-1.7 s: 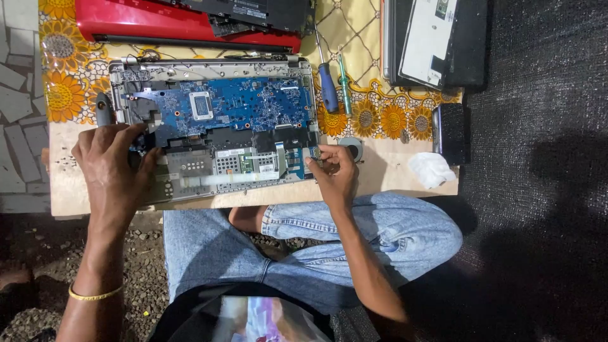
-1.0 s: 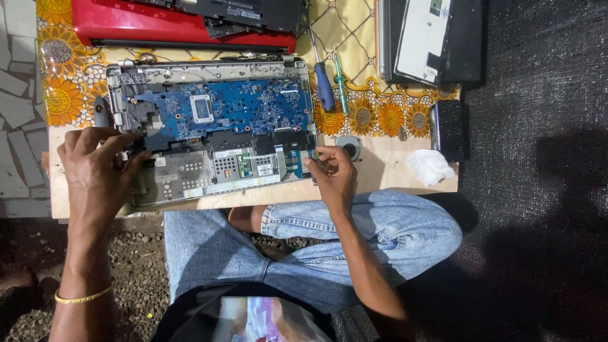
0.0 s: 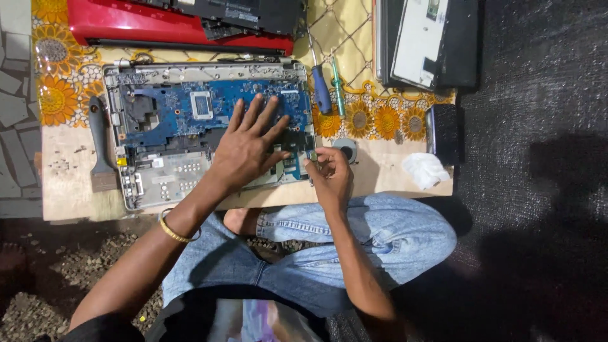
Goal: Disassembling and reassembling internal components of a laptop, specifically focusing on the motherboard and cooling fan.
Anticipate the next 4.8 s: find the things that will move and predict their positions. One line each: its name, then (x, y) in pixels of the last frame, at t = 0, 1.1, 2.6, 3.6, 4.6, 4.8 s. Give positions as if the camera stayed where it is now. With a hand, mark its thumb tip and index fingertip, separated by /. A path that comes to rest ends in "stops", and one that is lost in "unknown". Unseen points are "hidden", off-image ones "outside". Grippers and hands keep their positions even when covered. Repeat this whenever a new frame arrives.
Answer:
blue laptop motherboard: (224, 106) (223, 112) (218, 103) (216, 92) (224, 97) (225, 97)
left hand: (290, 154)/(288, 122) (263, 148)/(249, 104) (146, 133)/(126, 102) (152, 155)/(122, 123) (143, 183)/(123, 159) (144, 187)/(122, 160)
right hand: (306, 163)/(317, 153) (293, 125)/(302, 108) (237, 100)/(253, 78) (236, 87)/(253, 67) (241, 93)/(254, 69) (241, 93)/(253, 69)

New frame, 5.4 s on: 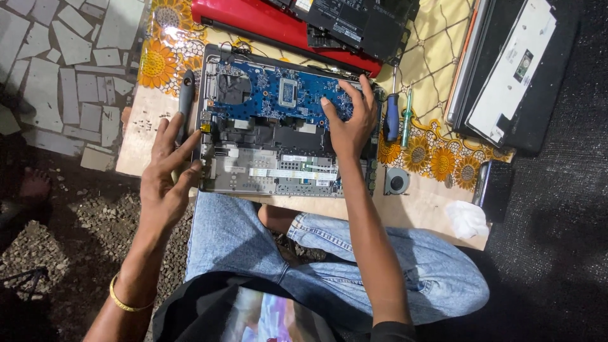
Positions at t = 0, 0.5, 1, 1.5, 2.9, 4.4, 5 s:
blue laptop motherboard: (302, 98) (300, 99) (299, 98) (305, 97) (310, 104) stops
left hand: (201, 161)/(199, 132) (194, 162)/(204, 139) (220, 154)/(215, 119) (223, 153)/(217, 116) (191, 125)/(188, 107) (187, 127)/(188, 110) (183, 125)/(186, 110)
right hand: (323, 100)/(340, 83) (323, 100)/(338, 82) (322, 100)/(338, 83) (370, 95)/(371, 80) (264, 262)/(253, 263) (365, 202)/(381, 194) (366, 190)/(379, 189)

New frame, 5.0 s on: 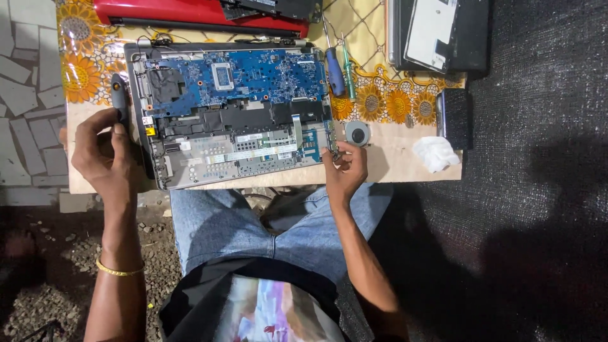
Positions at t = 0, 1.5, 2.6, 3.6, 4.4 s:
blue laptop motherboard: (242, 78) (249, 85) stops
left hand: (115, 128)/(115, 113) (152, 137)/(139, 134) (161, 142)/(147, 138) (159, 142)/(146, 138) (149, 146)/(142, 133)
right hand: (326, 149)/(338, 145) (338, 157)/(347, 150) (328, 164)/(339, 154) (329, 164)/(338, 153) (328, 171)/(342, 152)

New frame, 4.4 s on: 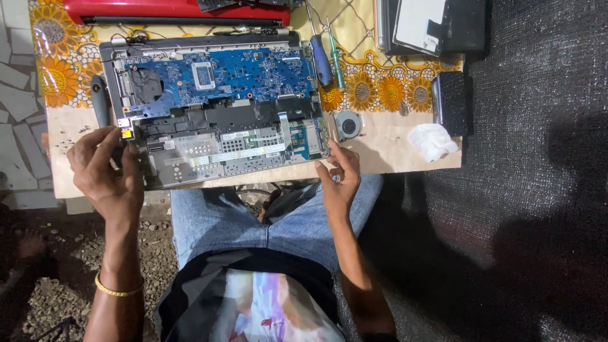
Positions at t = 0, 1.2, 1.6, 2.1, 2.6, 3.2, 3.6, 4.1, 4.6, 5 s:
left hand: (127, 145)/(120, 132) (135, 146)/(131, 136) (137, 147)/(130, 136) (135, 146)/(132, 137) (131, 143)/(129, 139) (135, 144)/(126, 131) (141, 145)/(127, 128) (139, 149)/(129, 130) (123, 145)/(115, 127) (126, 146)/(123, 130)

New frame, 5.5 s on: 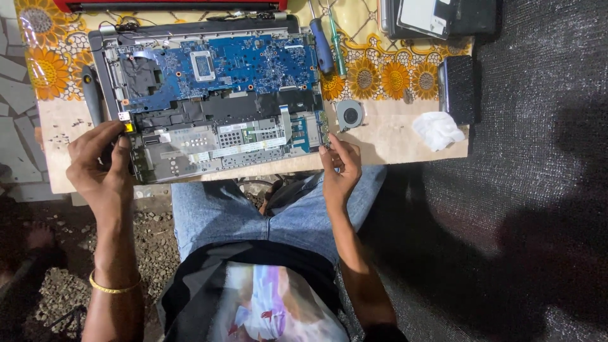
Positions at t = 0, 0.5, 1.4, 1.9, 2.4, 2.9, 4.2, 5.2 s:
left hand: (125, 138)/(121, 125) (126, 139)/(123, 124) (134, 140)/(124, 122) (133, 146)/(126, 126) (124, 142)/(125, 130) (126, 143)/(129, 133) (129, 134)/(131, 127) (109, 145)/(105, 119)
right hand: (322, 149)/(331, 137) (321, 150)/(330, 138) (320, 147)/(330, 133) (318, 148)/(331, 132) (319, 148)/(329, 136) (319, 146)/(330, 136) (325, 141)/(328, 132) (337, 143)/(336, 128)

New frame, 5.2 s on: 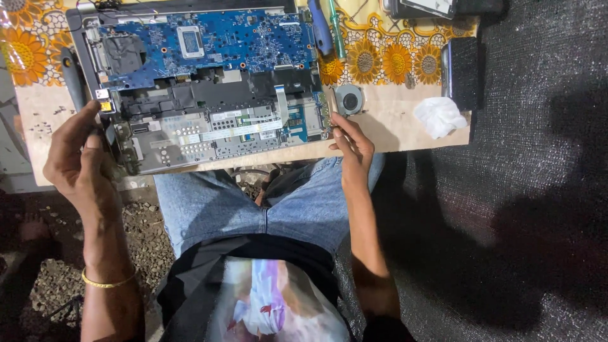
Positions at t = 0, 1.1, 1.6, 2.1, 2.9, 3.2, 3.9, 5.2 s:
left hand: (94, 136)/(88, 108) (92, 132)/(99, 120) (88, 128)/(93, 116) (89, 130)/(94, 115) (94, 128)/(98, 111) (95, 126)/(98, 113) (98, 129)/(101, 113) (93, 124)/(92, 110)
right hand: (336, 131)/(335, 116) (328, 129)/(335, 127) (329, 130)/(332, 127) (328, 130)/(330, 128) (327, 128)/(332, 127) (327, 129)/(332, 127) (328, 130)/(332, 130) (328, 138)/(328, 135)

